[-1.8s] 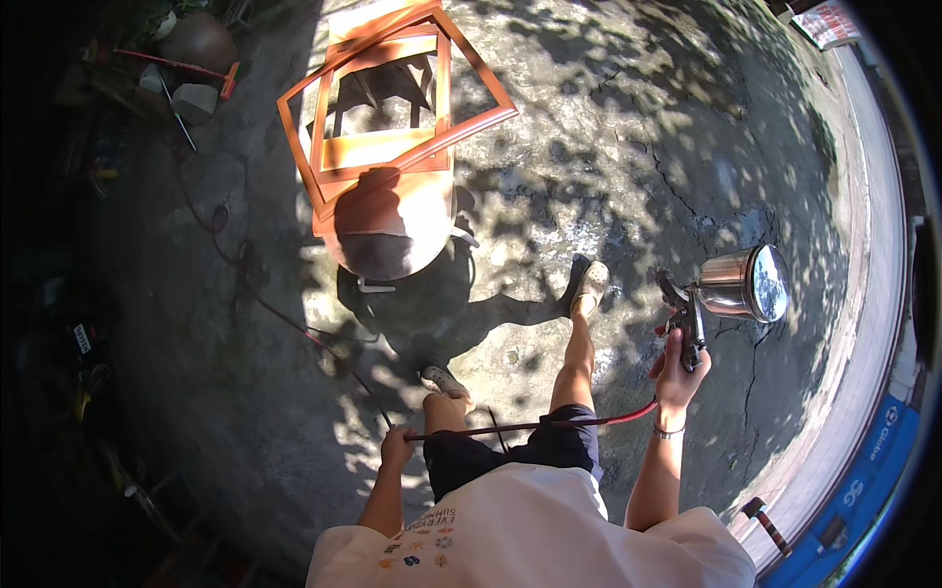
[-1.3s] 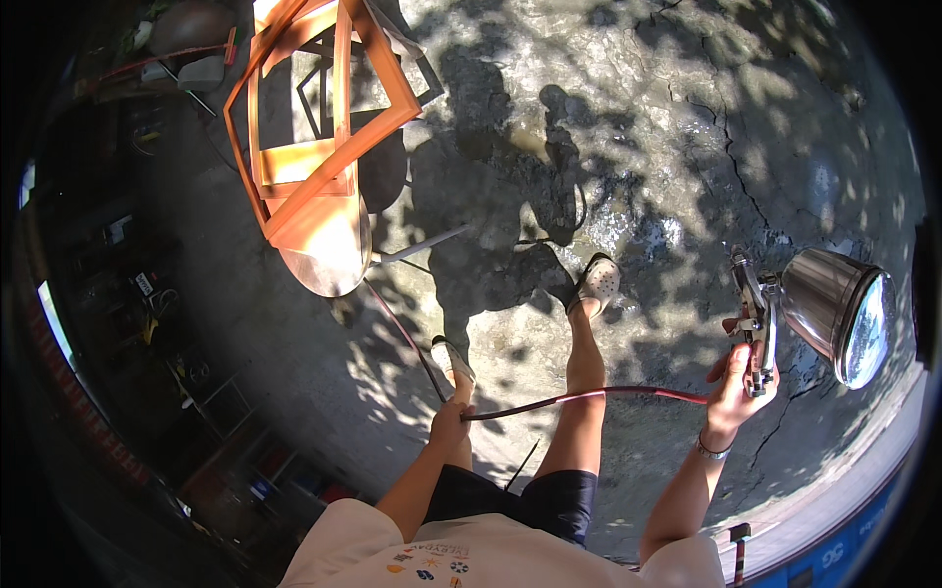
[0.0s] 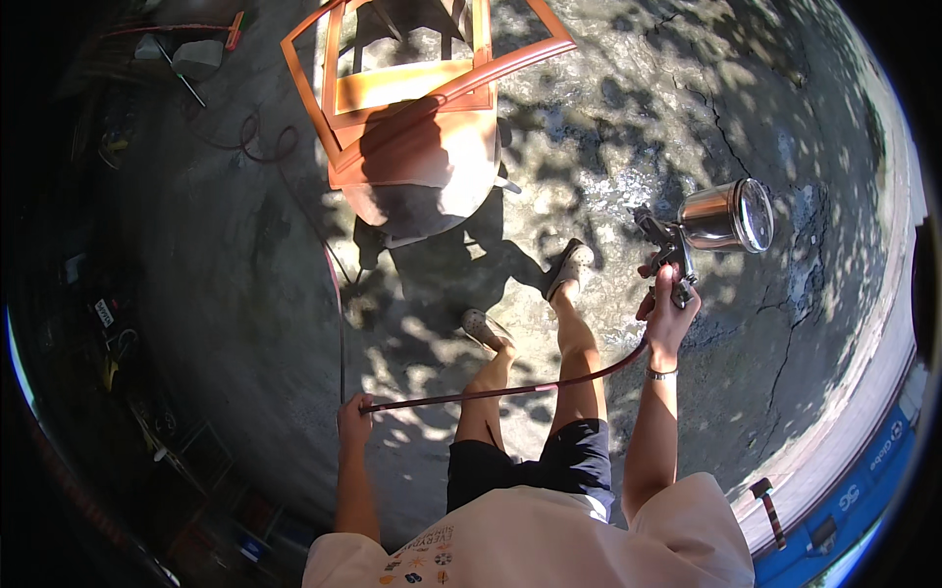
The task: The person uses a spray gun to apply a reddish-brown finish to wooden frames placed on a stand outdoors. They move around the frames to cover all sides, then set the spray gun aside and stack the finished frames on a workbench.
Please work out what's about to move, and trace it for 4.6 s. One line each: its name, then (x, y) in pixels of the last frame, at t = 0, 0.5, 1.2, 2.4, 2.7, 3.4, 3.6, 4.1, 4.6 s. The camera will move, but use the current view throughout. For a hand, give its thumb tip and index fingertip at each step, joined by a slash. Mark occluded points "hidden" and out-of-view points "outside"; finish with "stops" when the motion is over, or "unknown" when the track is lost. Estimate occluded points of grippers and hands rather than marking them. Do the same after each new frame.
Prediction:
metal spray gun with paint cup: (696, 235) (680, 105) (500, 203) (621, 90) (714, 83) (368, 236) (314, 252) (607, 96) (657, 25)
red air hose: (508, 391) (511, 284) (361, 357) (389, 287) (436, 252) (281, 366) (269, 377) (378, 282) (406, 258)
left hand: (372, 399)/(367, 404) (367, 351)/(364, 357) (266, 361)/(267, 369) (282, 326)/(281, 332) (316, 319)/(313, 323) (227, 323)/(229, 332) (226, 323)/(228, 332) (275, 315)/(274, 318) (301, 303)/(298, 308)
right hand: (667, 263)/(651, 269) (651, 126)/(646, 132) (470, 236)/(466, 244) (588, 107)/(588, 123) (673, 80)/(668, 108) (340, 276)/(352, 276) (299, 289)/(311, 284) (570, 115)/(569, 126) (626, 41)/(638, 68)

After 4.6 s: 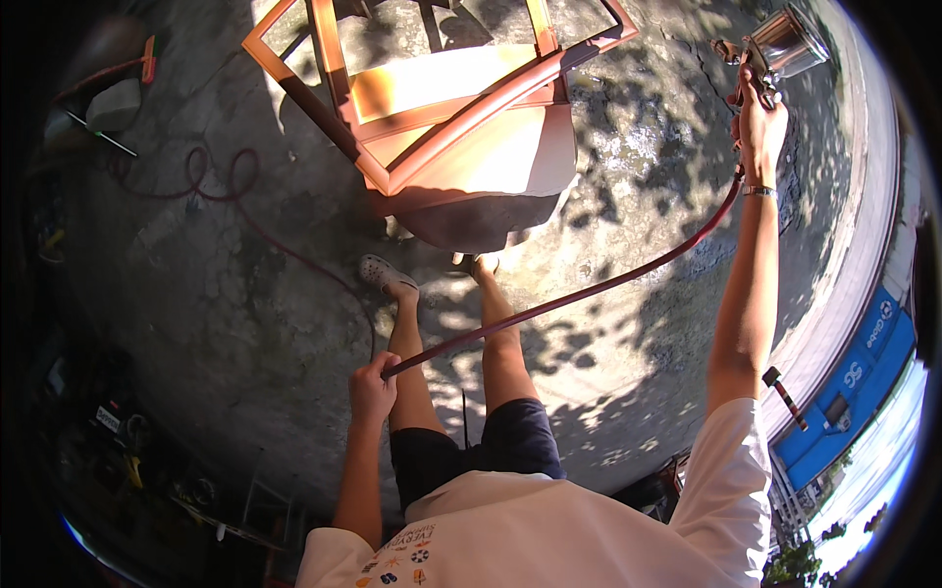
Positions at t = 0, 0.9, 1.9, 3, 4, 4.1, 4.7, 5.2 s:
metal spray gun with paint cup: (767, 60) (406, 275) outside outside (308, 62) (350, 21) outside outside
red air hose: (574, 297) (344, 450) (206, 188) (255, 51) (137, 271) (148, 250) (246, 16) (180, 141)
left hand: (397, 358)/(392, 363) (260, 391)/(265, 396) (108, 270)/(120, 284) (115, 200)/(125, 222) (83, 220)/(94, 233) (85, 215)/(94, 228) (113, 174)/(120, 193) (112, 204)/(123, 222)
right hand: (743, 69)/(738, 87) (375, 348)/(389, 336) outside outside (281, 102)/(296, 107) (316, 63)/(328, 73) outside outside

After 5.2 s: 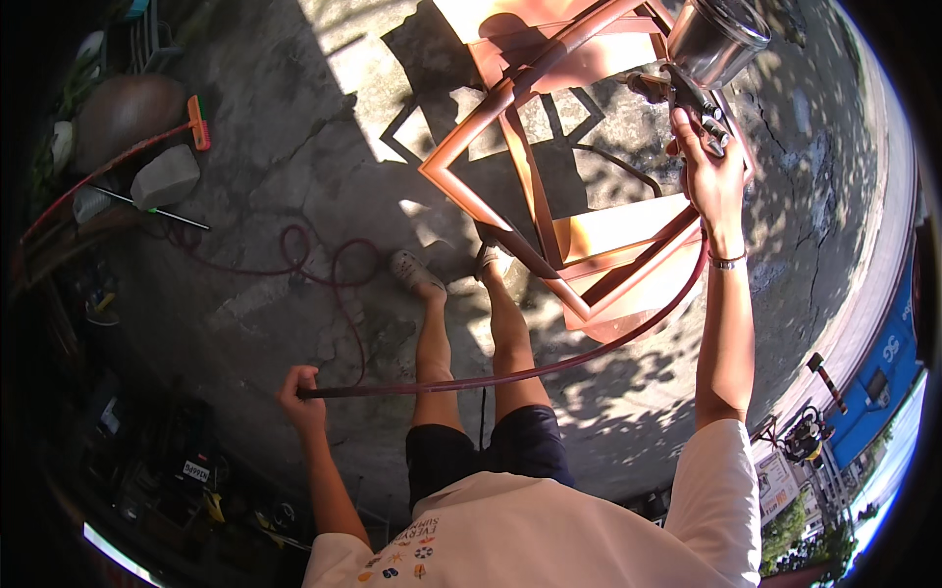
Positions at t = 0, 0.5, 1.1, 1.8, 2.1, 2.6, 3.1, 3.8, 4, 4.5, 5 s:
metal spray gun with paint cup: (698, 78) (507, 211) (822, 101) (669, 364) (110, 491) (69, 457) (66, 445) (66, 415) (58, 389) (53, 365) (41, 350)
red air hose: (523, 375) (440, 453) (536, 273) (379, 358) (290, 382) (202, 421) (177, 438) (133, 376) (123, 354) (117, 335) (93, 306)
left hand: (305, 365)/(313, 371) (270, 383)/(279, 386) (350, 381)/(350, 388) (175, 414)/(174, 410) (168, 421)/(153, 413) (214, 421)/(220, 409) (213, 436)/(217, 428) (160, 412)/(164, 407) (167, 405)/(171, 403) (94, 355)/(96, 350) (58, 355)/(54, 345)
right hand: (677, 115)/(677, 129) (516, 276)/(528, 267) (789, 91)/(773, 100) (553, 416)/(560, 354) (141, 500)/(161, 459) (80, 458)/(81, 442) (77, 445)/(79, 435) (70, 415)/(72, 407) (62, 391)/(65, 384) (56, 365)/(59, 357) (44, 352)/(46, 343)

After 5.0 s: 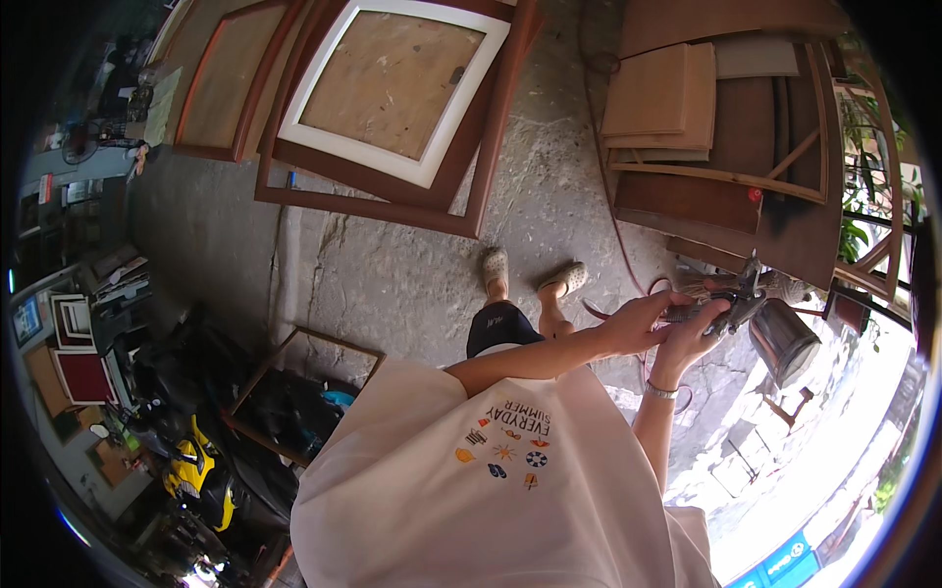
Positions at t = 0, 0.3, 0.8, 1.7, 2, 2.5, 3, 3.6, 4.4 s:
metal spray gun with paint cup: (757, 316) (779, 285) (853, 198) (843, 201) stops
red air hose: (633, 294) (742, 345) (775, 318) (661, 331) stops
left hand: (674, 331)/(688, 299) (697, 273)/(700, 256) (813, 192)/(795, 186) (810, 190)/(806, 178) (811, 189)/(819, 180) (802, 180)/(817, 175) (808, 183)/(820, 173) (804, 186)/(812, 165) (479, 289)/(475, 282)
right hand: (726, 299)/(718, 287) (721, 254)/(752, 251) (709, 323)/(706, 323) (712, 314)/(705, 319) (716, 314)/(710, 320) (704, 318)/(698, 324) (707, 321)/(700, 327) (706, 326)/(701, 330) (660, 298)/(660, 294)

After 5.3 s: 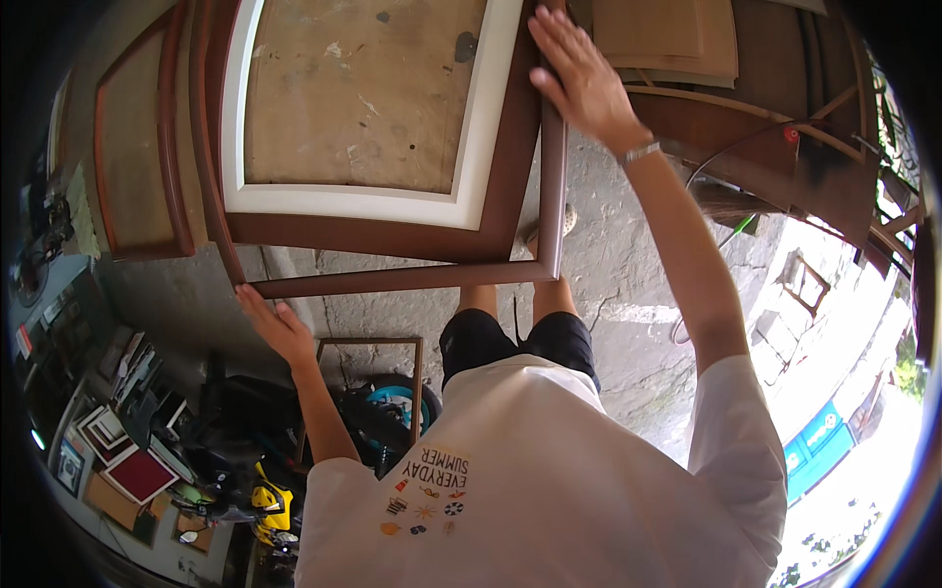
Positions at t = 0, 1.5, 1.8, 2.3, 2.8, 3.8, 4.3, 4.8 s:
large thin dark brown wooden frame: (380, 125) (367, 149) (334, 169) (342, 146) (359, 114) stops
left hand: (283, 301)/(251, 284) (246, 287)/(252, 277) (248, 285)/(256, 285) (256, 283)/(267, 284) (286, 297)/(296, 307) (429, 279)/(422, 285) (527, 300)/(512, 297) (608, 331)/(599, 321)
right hand: (533, 79)/(538, 24) (433, 307)/(431, 296) (376, 279)/(369, 284) (587, 270)/(564, 271) (485, 345)/(486, 352) (518, 388)/(510, 387) (545, 410)/(536, 406) (500, 400)/(488, 397)

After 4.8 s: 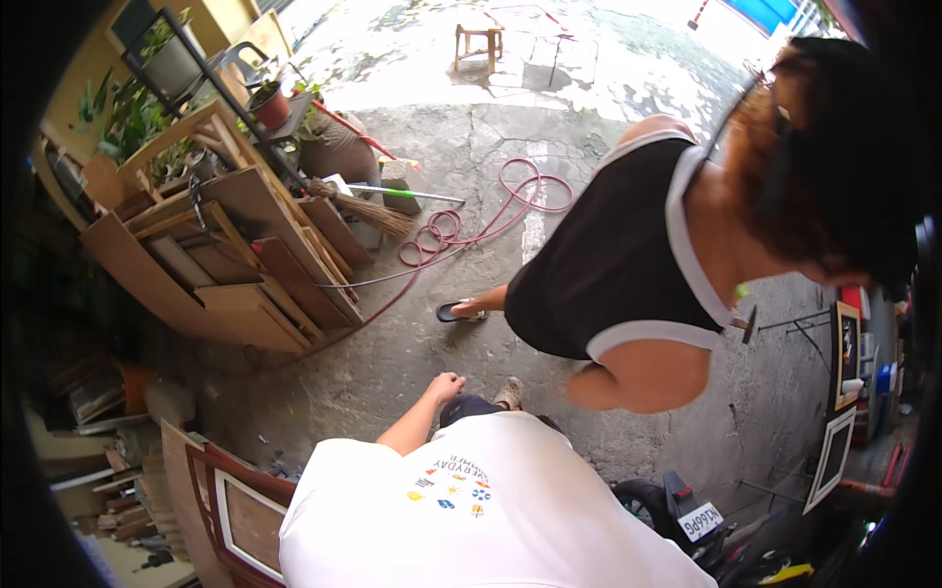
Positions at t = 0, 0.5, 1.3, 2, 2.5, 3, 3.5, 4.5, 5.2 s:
reddish-brown wooden frame: (527, 22) (527, 22) (527, 22) (527, 22) (527, 22) (527, 22) (526, 23) outside (595, 53)
left hand: (465, 380)/(461, 386) (483, 322)/(477, 331) (556, 135)/(554, 143) (524, 80)/(525, 87) (490, 37)/(491, 46) (492, 37)/(497, 48) (494, 34)/(502, 41) (492, 14)/(497, 24) (678, 77)/(653, 87)
right hand: (567, 465)/(568, 473) (584, 391)/(582, 402) (654, 214)/(652, 223) (620, 75)/(621, 82) (575, 14)/(573, 21) (560, 11)/(558, 20) (554, 10)/(550, 19) outside (479, 26)/(495, 44)

